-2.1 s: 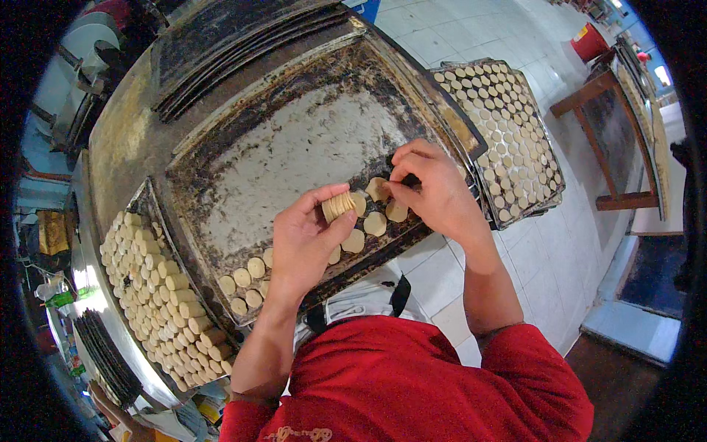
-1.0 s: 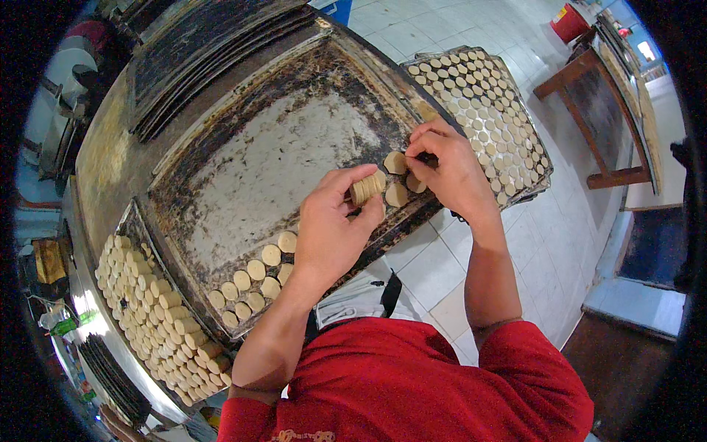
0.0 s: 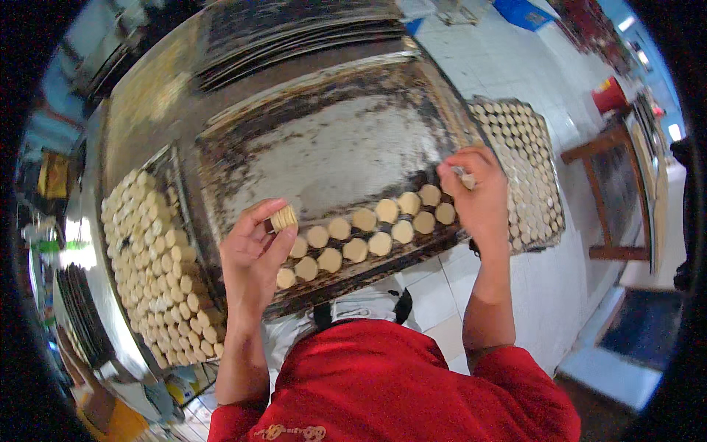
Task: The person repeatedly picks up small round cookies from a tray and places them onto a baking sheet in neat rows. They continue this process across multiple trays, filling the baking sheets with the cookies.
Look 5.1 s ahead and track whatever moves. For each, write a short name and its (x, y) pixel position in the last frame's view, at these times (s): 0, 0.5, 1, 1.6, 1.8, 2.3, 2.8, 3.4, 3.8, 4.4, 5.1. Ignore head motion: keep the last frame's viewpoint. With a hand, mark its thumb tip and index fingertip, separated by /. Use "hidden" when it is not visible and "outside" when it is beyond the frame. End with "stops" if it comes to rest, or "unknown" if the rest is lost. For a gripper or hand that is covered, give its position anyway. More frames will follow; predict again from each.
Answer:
stack of round cookies: (283, 218) (224, 259) (221, 259) (229, 249) (238, 250) (257, 239) (269, 235) (288, 224) (305, 214) (322, 202) (358, 182)
left hand: (291, 230)/(282, 202) (234, 268)/(223, 249) (227, 267)/(219, 248) (236, 258)/(226, 239) (243, 261)/(236, 241) (261, 250)/(254, 228) (275, 245)/(271, 223) (292, 237)/(284, 211) (308, 226)/(305, 204) (324, 214)/(322, 190) (357, 193)/(352, 191)
right hand: (439, 173)/(446, 165) (236, 257)/(241, 247) (241, 251)/(246, 244) (264, 235)/(267, 230) (249, 254)/(252, 248) (277, 238)/(280, 233) (294, 225)/(298, 219) (325, 211)/(329, 205) (339, 208)/(340, 201) (346, 206)/(350, 198) (380, 186)/(385, 183)

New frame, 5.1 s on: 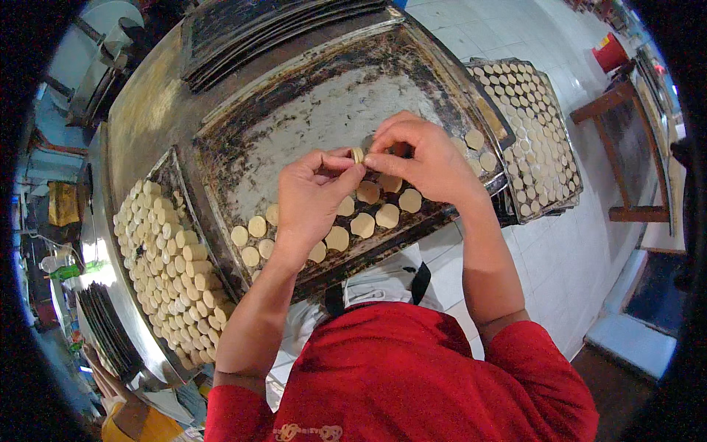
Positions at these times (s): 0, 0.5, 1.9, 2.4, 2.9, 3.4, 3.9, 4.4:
stack of round cookies: hidden hidden hidden hidden hidden (192, 222) (210, 234) (220, 214)
left hand: (357, 167)/(352, 166) (369, 156)/(366, 159) (412, 144)/(411, 128) (218, 139)/(208, 126) (176, 194)/(170, 185) (198, 230)/(191, 205) (214, 239)/(213, 217) (228, 221)/(225, 200)
right hand: (380, 157)/(385, 153) (407, 145)/(412, 142) (468, 115)/(476, 112) (488, 116)/(494, 109) (420, 120)/(424, 110) (217, 222)/(217, 211) (224, 226)/(226, 222) (233, 214)/(242, 205)

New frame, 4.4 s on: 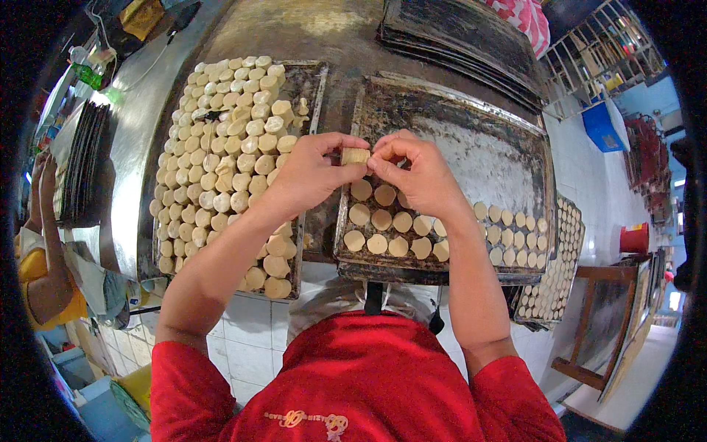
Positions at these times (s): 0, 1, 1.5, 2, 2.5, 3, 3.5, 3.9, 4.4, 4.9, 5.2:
stack of round cookies: (355, 157) (377, 168) (404, 171) (416, 169) (443, 171) (460, 176) (480, 180) (490, 181) stops
left hand: (364, 169)/(363, 149) (387, 179)/(387, 156) (404, 185)/(405, 165) (420, 183)/(421, 163) (446, 180)/(447, 164) (465, 186)/(464, 168) (483, 187)/(482, 172) (493, 191)/(492, 176) (499, 190)/(494, 178) (495, 186)/(494, 173) (496, 183)/(490, 170)
right hand: (372, 168)/(381, 166) (420, 179)/(428, 180) (439, 182)/(444, 179) (442, 178)/(445, 181) (463, 186)/(469, 183) (474, 187)/(476, 185) (491, 191)/(492, 189) (500, 196)/(499, 192) (503, 197)/(504, 193) (504, 194)/(506, 192) (510, 197)/(515, 196)

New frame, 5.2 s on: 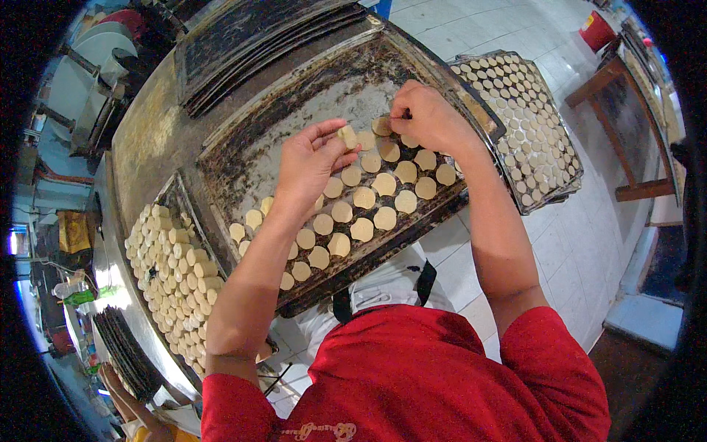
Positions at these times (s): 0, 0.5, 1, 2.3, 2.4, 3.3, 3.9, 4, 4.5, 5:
stack of round cookies: (347, 137) (375, 122) (382, 113) (243, 183) (235, 191) (215, 212) (232, 205) (233, 207) (236, 204) hidden
round pale cookie: hidden hidden hidden hidden hidden hidden hidden (239, 202) (261, 183) hidden
left hand: (347, 135)/(342, 123) (381, 131)/(373, 113) (390, 121)/(383, 106) (249, 192)/(244, 189) (238, 201)/(234, 200) (218, 220)/(220, 223) (227, 209)/(232, 210) (226, 209)/(233, 210) (226, 208)/(235, 206) (240, 188)/(250, 188)
right hand: (391, 122)/(398, 115) (406, 110)/(414, 105) (399, 120)/(402, 113) (303, 151)/(310, 141) (261, 186)/(266, 175) (226, 212)/(237, 203) (233, 205)/(241, 198) (240, 198)/(247, 194) (270, 176)/(276, 172) (268, 178)/(275, 169)

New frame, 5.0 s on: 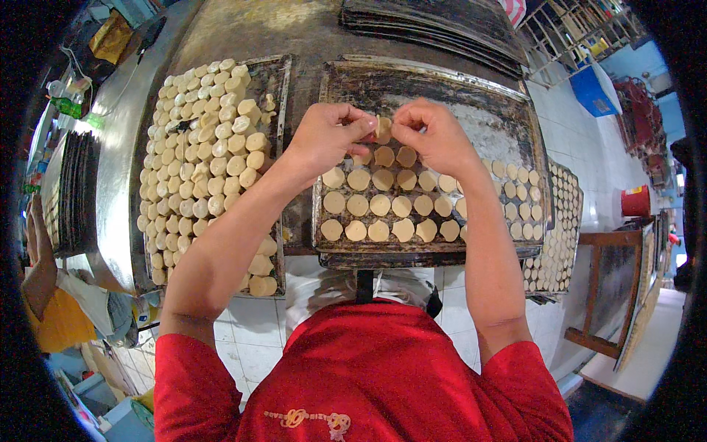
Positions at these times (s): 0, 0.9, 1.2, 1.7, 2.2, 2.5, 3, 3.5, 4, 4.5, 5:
stack of round cookies: hidden hidden hidden hidden hidden (358, 106) (404, 120) (409, 122) (433, 127) (453, 127) (475, 131)
round pale cookie: hidden (421, 135) (415, 135) (399, 135) (399, 135) (399, 135) hidden hidden hidden hidden hidden
left hand: (374, 121)/(374, 128) (376, 115)/(380, 108) (371, 129)/(375, 122) (281, 71)/(288, 62) (266, 95)/(274, 80) (369, 121)/(366, 97) (413, 135)/(409, 116) (421, 131)/(416, 120) (443, 144)/(438, 127) (463, 143)/(460, 129) (481, 145)/(480, 130)
right hand: (392, 133)/(400, 130) (427, 134)/(434, 134) (423, 135)/(434, 133) (410, 129)/(413, 116) (411, 131)/(411, 121) (411, 128)/(416, 119) (422, 133)/(424, 132) (448, 140)/(454, 143) (462, 142)/(467, 145) (480, 146)/(483, 145) (496, 145)/(498, 149)

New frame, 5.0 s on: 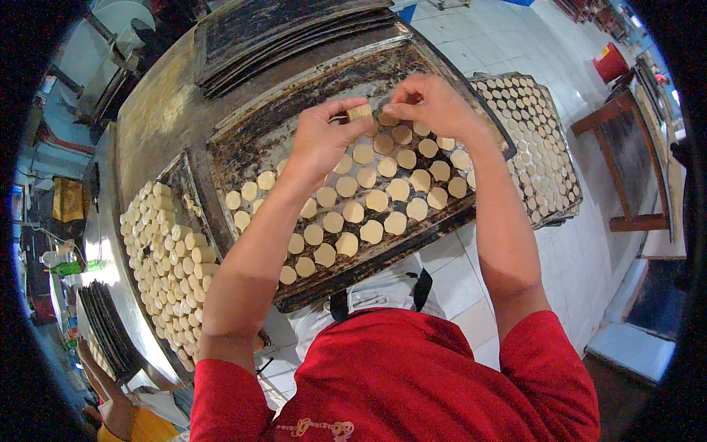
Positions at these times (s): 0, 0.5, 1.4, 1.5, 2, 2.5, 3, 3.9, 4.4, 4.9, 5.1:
stack of round cookies: (359, 113) (376, 104) (405, 93) (403, 95) (295, 163) (270, 240) (234, 251) (237, 259) (225, 246) (201, 205) (204, 200)
round pale cookie: hidden hidden hidden hidden hidden hidden hidden (289, 192) (454, 97) hidden hidden
left hand: (370, 124)/(366, 107) (385, 114)/(383, 102) (413, 100)/(411, 89) (410, 99)/(408, 88) (298, 178)/(298, 151) (280, 254)/(274, 227) (243, 260)/(234, 234) (248, 269)/(235, 244) (227, 260)/(216, 235) (204, 215)/(200, 195) (207, 206)/(204, 191)
right hand: (394, 110)/(400, 111) (413, 106)/(418, 107) (423, 99)/(425, 96) (429, 99)/(431, 95) (449, 95)/(450, 86) (267, 184)/(253, 164) outside/(212, 433) (300, 188)/(303, 185) (460, 93)/(465, 91) (409, 71)/(409, 63) (244, 171)/(246, 160)

